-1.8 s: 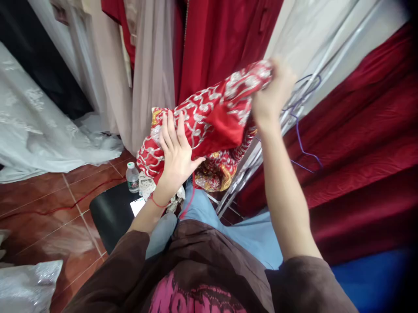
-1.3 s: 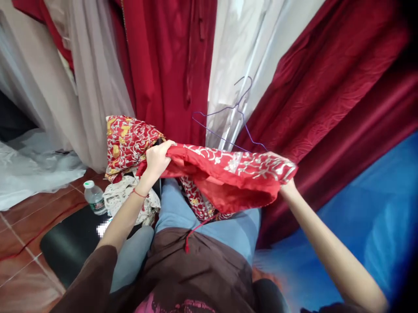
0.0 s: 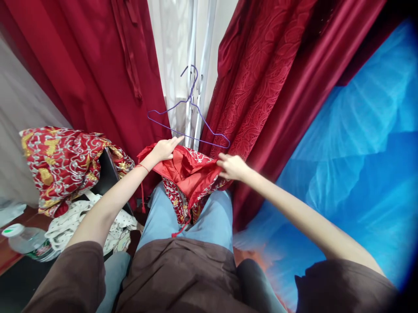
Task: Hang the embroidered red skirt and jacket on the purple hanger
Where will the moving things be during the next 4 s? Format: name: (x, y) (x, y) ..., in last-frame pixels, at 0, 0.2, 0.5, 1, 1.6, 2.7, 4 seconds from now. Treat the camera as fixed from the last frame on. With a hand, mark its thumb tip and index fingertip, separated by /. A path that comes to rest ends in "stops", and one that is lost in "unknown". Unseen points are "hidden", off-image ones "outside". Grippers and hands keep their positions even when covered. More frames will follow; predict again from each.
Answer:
left hand: (172, 150)/(182, 135) (169, 147)/(174, 142) (178, 141)/(177, 137) (175, 139)/(169, 122) (173, 143)/(176, 136) (173, 144)/(171, 137) (148, 131)/(149, 133)
right hand: (218, 172)/(220, 167) (226, 164)/(226, 162) (217, 177)/(216, 175) (229, 160)/(225, 158) (234, 155)/(233, 156) (208, 137)/(208, 125) (216, 135)/(219, 137)

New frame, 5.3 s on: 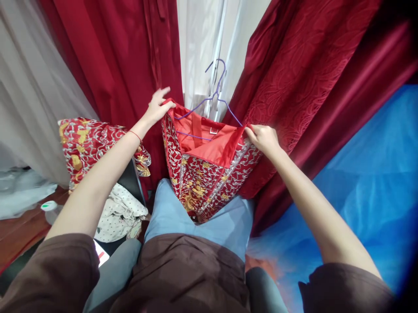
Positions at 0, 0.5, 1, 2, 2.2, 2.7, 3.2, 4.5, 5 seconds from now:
embroidered red skirt: (204, 170) (205, 169) (210, 168) (207, 180) (208, 179) (214, 169) (213, 169) (205, 170) (204, 170)
purple wire hanger: (213, 106) (214, 108) (217, 96) (221, 106) (220, 106) (217, 107) (215, 106) (214, 102) (214, 102)
left hand: (172, 105)/(171, 100) (181, 107)/(172, 119) (198, 128)/(188, 119) (194, 128)/(199, 116) (190, 128)/(196, 117) (184, 126)/(191, 120) (181, 128)/(189, 119) (184, 111)/(181, 116) (180, 120)/(177, 124)
right hand: (245, 129)/(245, 135) (232, 135)/(228, 125) (211, 116)/(206, 118) unknown

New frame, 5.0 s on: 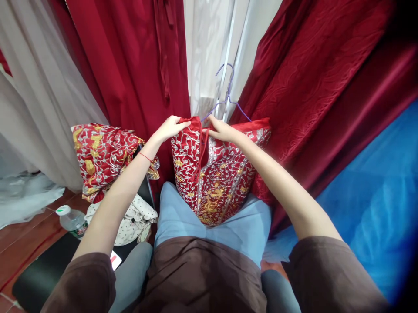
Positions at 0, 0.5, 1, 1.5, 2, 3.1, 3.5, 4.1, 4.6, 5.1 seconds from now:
embroidered red skirt: (216, 172) (216, 172) (216, 172) (215, 172) (213, 175) (220, 157) (220, 153) (215, 153) (216, 148) (218, 154)
left hand: (192, 123)/(188, 127) (192, 114)/(188, 125) (190, 111)/(184, 126) (191, 119)/(191, 126) (191, 123)/(193, 128) (196, 124)/(192, 127) (196, 125)/(192, 126) (193, 126)/(191, 126) (182, 149)/(173, 142) (195, 172)/(195, 173)
right hand: (203, 131)/(202, 124) (217, 120)/(215, 122) (210, 116)/(208, 119) (203, 117)/(205, 120) (193, 71)/(192, 77) (200, 167)/(201, 171) (199, 164)/(198, 170) (197, 162)/(198, 166) (198, 166)/(196, 169) (199, 168)/(199, 173)

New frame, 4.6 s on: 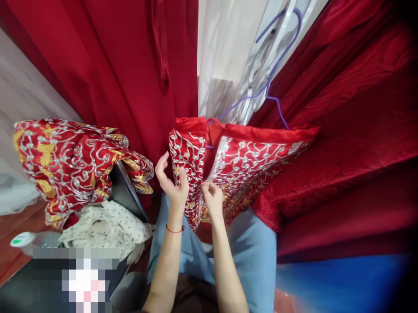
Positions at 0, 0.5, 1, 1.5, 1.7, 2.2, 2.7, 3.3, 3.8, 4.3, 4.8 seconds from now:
embroidered red skirt: (232, 165) (232, 169) (231, 173) (233, 181) (233, 180) (238, 188) (234, 195) (224, 181) (225, 190) stops
left hand: (181, 168)/(168, 156) (198, 188)/(198, 190) (200, 191)/(203, 189) (205, 189)/(206, 191) (205, 190)/(205, 189) (209, 172)/(210, 170) (214, 176)/(211, 179) unknown
right hand: (202, 185)/(200, 187) (204, 192)/(205, 198) (205, 191)/(206, 199) (210, 162)/(208, 168) (211, 166)/(207, 170) (216, 164)/(216, 174) (213, 152)/(211, 159) (311, 138)/(303, 136) (298, 116)/(288, 113) (275, 137)/(272, 127) (194, 137)/(193, 148)

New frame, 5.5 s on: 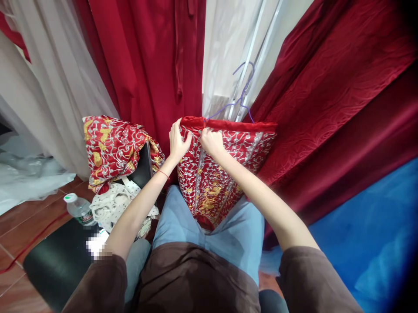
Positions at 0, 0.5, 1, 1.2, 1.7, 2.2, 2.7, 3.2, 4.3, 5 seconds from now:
left hand: (192, 132)/(184, 122) (202, 148)/(200, 147) (201, 143)/(199, 143) (204, 141)/(202, 142) (204, 142)/(202, 144) (204, 145)/(201, 147) (200, 140)/(200, 145) (198, 134)/(207, 141) (205, 177)/(206, 177) (202, 177)/(203, 177)
right hand: (205, 135)/(205, 135) (203, 143)/(202, 144) (204, 141)/(204, 141) (207, 138)/(205, 138) (210, 128)/(208, 127) (202, 122)/(205, 126) (200, 119)/(204, 125) (202, 163)/(200, 164) (210, 189)/(212, 190) (200, 198)/(200, 202)

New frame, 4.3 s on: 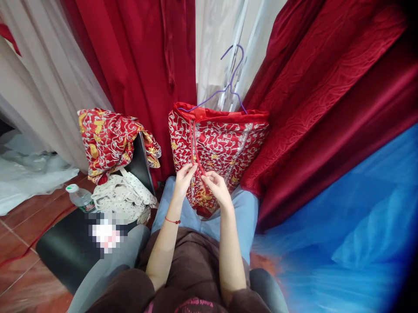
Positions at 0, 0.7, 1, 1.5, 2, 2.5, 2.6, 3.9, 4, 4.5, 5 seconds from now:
left hand: (197, 165)/(198, 165) (194, 165)/(195, 165) (189, 163)/(188, 164) (196, 168)/(197, 173) (196, 170)/(197, 173) (195, 171)/(195, 175) (196, 170)/(193, 177) (187, 165)/(187, 175) (187, 162)/(186, 175) (171, 126)/(169, 133) (192, 118)/(191, 122)
right hand: (201, 176)/(204, 177) (191, 184)/(192, 188) (200, 178)/(201, 175) (202, 171)/(205, 168) (196, 171)/(195, 169) (197, 171)/(194, 170) (207, 156)/(206, 157) (187, 170)/(187, 168) (188, 173)/(190, 174) (229, 140)/(231, 137) (196, 121)/(195, 127)

